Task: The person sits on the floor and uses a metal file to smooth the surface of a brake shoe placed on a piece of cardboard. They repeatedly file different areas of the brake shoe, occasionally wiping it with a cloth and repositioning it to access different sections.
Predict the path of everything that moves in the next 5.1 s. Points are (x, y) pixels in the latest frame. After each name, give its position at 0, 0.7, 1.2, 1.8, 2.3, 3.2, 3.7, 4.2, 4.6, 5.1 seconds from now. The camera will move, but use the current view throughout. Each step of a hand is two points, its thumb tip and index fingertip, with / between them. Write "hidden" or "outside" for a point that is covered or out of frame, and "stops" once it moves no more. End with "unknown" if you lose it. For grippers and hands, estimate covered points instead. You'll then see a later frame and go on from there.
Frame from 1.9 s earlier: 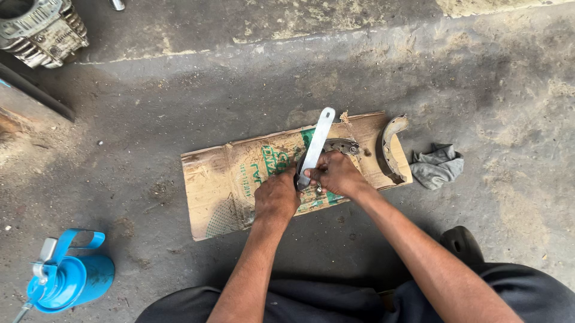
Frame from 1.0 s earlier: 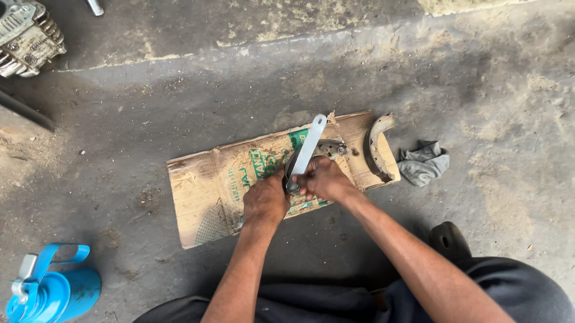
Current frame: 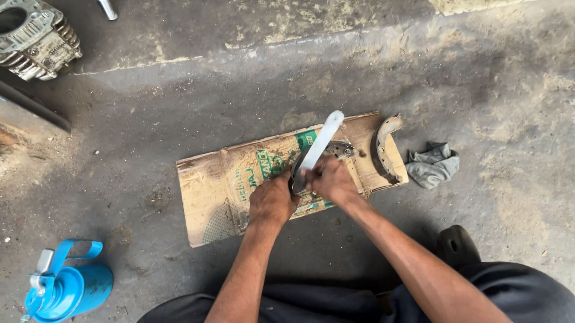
flat metal saw blade (file): (319, 146) (314, 146) (314, 147) (308, 149) (304, 149) (306, 149) (292, 145) (310, 138) (351, 113) (312, 147)
brake shoe with lever: (317, 155) (316, 156) (316, 155) (316, 156) (315, 155) (315, 155) (311, 153) (315, 152) (307, 162) (313, 156)
left hand: (297, 201)/(288, 179) (294, 203)/(288, 178) (292, 202)/(287, 175) (292, 201)/(286, 169) (294, 202)/(287, 174) (289, 197)/(288, 177) (292, 200)/(287, 182) (300, 202)/(292, 172) (300, 201)/(286, 166) (299, 202)/(289, 171)
right hand: (305, 172)/(306, 176) (303, 177)/(305, 179) (300, 178)/(303, 181) (295, 183)/(298, 187) (298, 185)/(300, 184) (302, 185)/(309, 185) (298, 177)/(305, 180) (302, 176)/(300, 170) (321, 135)/(320, 139) (308, 174)/(311, 172)

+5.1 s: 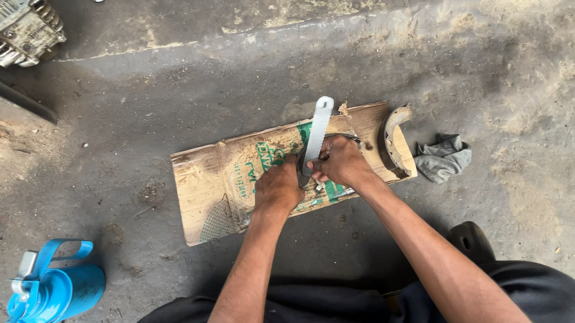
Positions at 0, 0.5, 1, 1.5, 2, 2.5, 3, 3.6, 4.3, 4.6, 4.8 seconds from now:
left hand: (302, 196)/(291, 163) (302, 195)/(294, 167) (296, 196)/(294, 166) (291, 194)/(292, 168) (289, 192)/(291, 159) (288, 192)/(287, 158) (288, 188)/(290, 157) (290, 190)/(289, 158) (302, 192)/(286, 156) stops
right hand: (311, 166)/(315, 164) (310, 154)/(311, 155) (309, 167)/(310, 159) (303, 172)/(304, 167) (312, 161)/(312, 160) (307, 163)/(308, 161) (307, 166)/(309, 159) (307, 165)/(308, 163) (309, 163)/(313, 162) (311, 166)/(315, 163) (309, 168)/(312, 166)

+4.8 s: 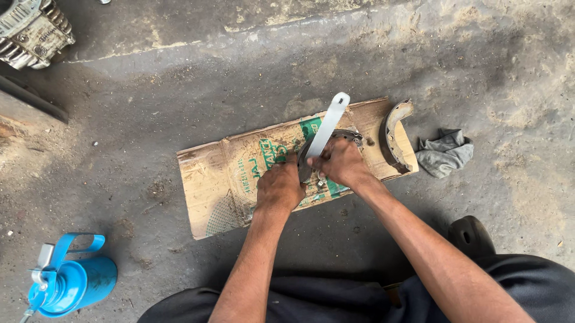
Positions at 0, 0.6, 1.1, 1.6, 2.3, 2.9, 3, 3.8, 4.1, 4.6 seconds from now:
flat metal saw blade (file): (327, 128) (329, 126) (323, 126) (386, 100) (372, 133) (345, 175) (345, 156) (334, 178) (339, 178) (330, 167)
brake shoe with lever: (314, 144) (312, 143) (308, 146) (308, 146) (318, 141) (324, 143) stops
left hand: (305, 188)/(289, 153) (305, 187)/(287, 156) (316, 197)/(303, 175) (324, 200)/(315, 191) (310, 172)/(291, 168) (314, 189)/(293, 158) (316, 187)/(295, 159) (315, 190)/(298, 163) (313, 193)/(297, 161) (302, 187)/(300, 155)
right hand: (311, 163)/(315, 162) (312, 160)/(318, 159) (311, 158)/(316, 153) (355, 136)/(361, 137) (365, 137)/(359, 129) (336, 183)/(338, 172) (349, 172)/(351, 150) (348, 181)/(344, 171) (342, 174)/(341, 177) (343, 176)/(343, 179)

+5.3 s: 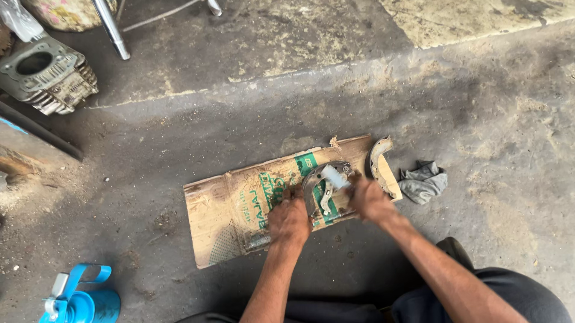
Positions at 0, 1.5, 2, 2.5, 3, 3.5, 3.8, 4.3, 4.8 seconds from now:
flat metal saw blade (file): (338, 179) (337, 184) (324, 193) (343, 177) (332, 190) (333, 184) (322, 194) (331, 189) (335, 185)
right hand: (343, 192)/(343, 187) (343, 195)/(344, 194) (343, 201)/(344, 194) (359, 189)/(356, 177) (339, 193)/(351, 190) (353, 187)/(354, 179) (346, 198)/(340, 186) (343, 197)/(357, 198) (341, 190)/(355, 192)

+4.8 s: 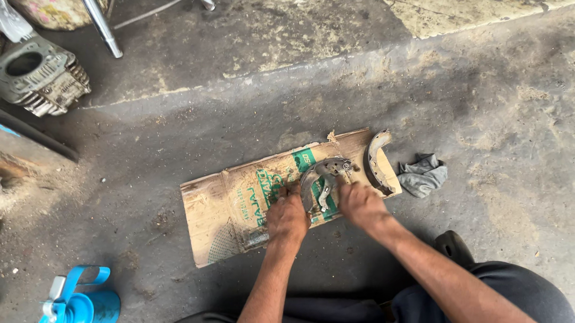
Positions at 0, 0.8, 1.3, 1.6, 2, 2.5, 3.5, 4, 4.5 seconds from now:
flat metal saw blade (file): (333, 180) (324, 185) (326, 184) (327, 191) (325, 200) (323, 203) (322, 199) (323, 211) (330, 186)
left hand: (301, 219)/(292, 184) (305, 218)/(294, 182) (293, 218)/(295, 180) (300, 217)/(296, 178) (302, 219)/(297, 180) (302, 217)/(297, 179) (293, 219)/(297, 179) (298, 219)/(299, 179) (294, 215)/(305, 176)
right hand: (340, 185)/(354, 187) (340, 195)/(336, 185) (334, 199)/(333, 188) (337, 206)/(339, 195) (332, 207)/(330, 197) (335, 212)/(330, 202) (328, 206)/(329, 201) (329, 217)/(331, 212) (343, 197)/(345, 182)

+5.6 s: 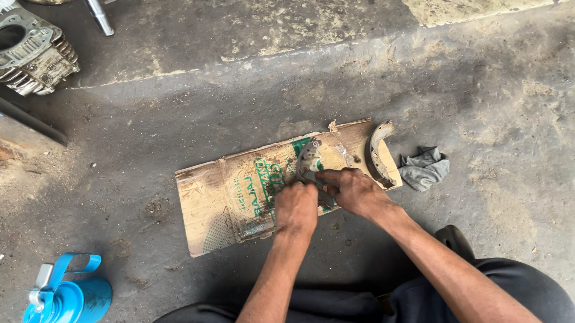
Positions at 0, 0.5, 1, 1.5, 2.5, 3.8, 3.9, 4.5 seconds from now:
flat metal saw blade (file): (315, 179) (317, 176) (326, 169) (322, 175) (322, 176) (320, 185) (330, 170) (330, 168)
brake shoe with lever: (304, 166) (312, 169) (309, 181) stops
left hand: (304, 201)/(305, 200) (333, 218)/(312, 196) (314, 211)/(301, 207) (314, 210)/(301, 209) (320, 206)/(303, 207) stops
right hand: (329, 189)/(319, 171) (337, 188)/(320, 172) (338, 184)/(352, 180) (328, 187)/(343, 189) (326, 192)/(342, 186) (331, 193)/(327, 176) (342, 182)/(350, 173) (335, 183)/(341, 173)

